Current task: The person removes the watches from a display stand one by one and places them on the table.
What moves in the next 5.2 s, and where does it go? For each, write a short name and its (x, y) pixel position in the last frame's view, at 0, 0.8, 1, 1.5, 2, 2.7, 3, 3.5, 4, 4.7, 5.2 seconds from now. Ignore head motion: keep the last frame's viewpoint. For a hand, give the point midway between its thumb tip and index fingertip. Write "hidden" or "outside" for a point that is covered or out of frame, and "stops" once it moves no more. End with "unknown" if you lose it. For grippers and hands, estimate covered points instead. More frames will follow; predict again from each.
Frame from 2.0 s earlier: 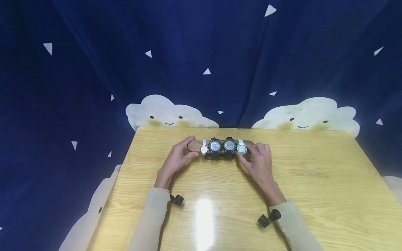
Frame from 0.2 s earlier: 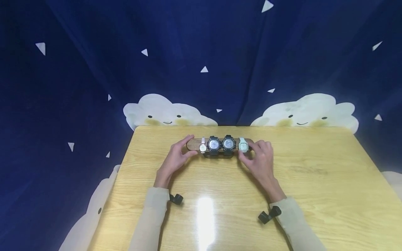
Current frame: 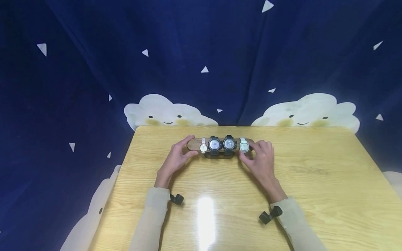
mint green digital watch: (244, 146) (247, 145) (247, 145) (248, 145) (248, 145) (249, 144) (250, 145) (253, 144) (254, 143) (257, 142) (260, 142)
right hand: (245, 147) (249, 146) (249, 146) (250, 146) (250, 146) (252, 146) (253, 146) (255, 146) (257, 145) (259, 144) (262, 143)

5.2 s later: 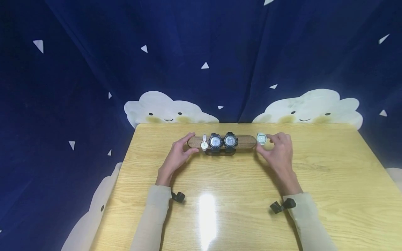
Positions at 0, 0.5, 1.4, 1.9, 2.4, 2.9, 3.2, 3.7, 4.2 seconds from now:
mint green digital watch: (261, 139) (265, 138) (270, 140) (273, 140) (273, 140) (278, 140) (273, 141) stops
right hand: (263, 140) (267, 139) (272, 140) (275, 140) (275, 140) (280, 139) (276, 140) stops

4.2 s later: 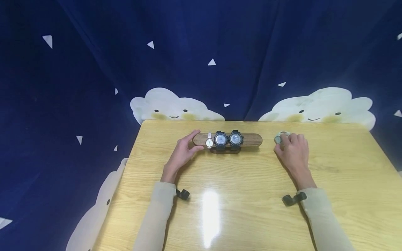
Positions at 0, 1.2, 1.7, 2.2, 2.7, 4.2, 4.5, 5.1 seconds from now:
right hand: (282, 138) (283, 140) (279, 138) (268, 139) (261, 141) (243, 142) (241, 142) (239, 142)

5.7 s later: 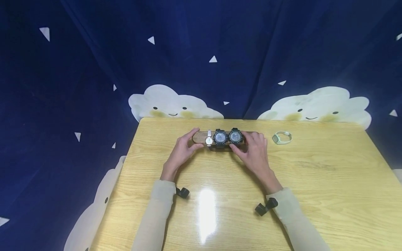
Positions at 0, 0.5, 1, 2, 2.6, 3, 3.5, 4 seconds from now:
black digital sports watch: (236, 137) (235, 137) (236, 136) (239, 137) (242, 137) (243, 137) (246, 137) (248, 137)
right hand: (237, 139) (236, 139) (237, 139) (240, 140) (243, 140) (245, 139) (247, 140) (250, 139)

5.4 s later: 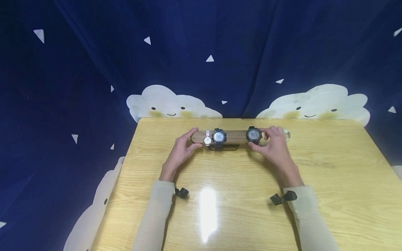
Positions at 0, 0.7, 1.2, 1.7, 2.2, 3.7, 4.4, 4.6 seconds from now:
black digital sports watch: (254, 135) (257, 134) (260, 134) (262, 133) (268, 131) (292, 130) (299, 134) (301, 135)
right hand: (255, 138) (259, 137) (262, 137) (264, 136) (269, 135) (292, 131) (300, 135) (302, 137)

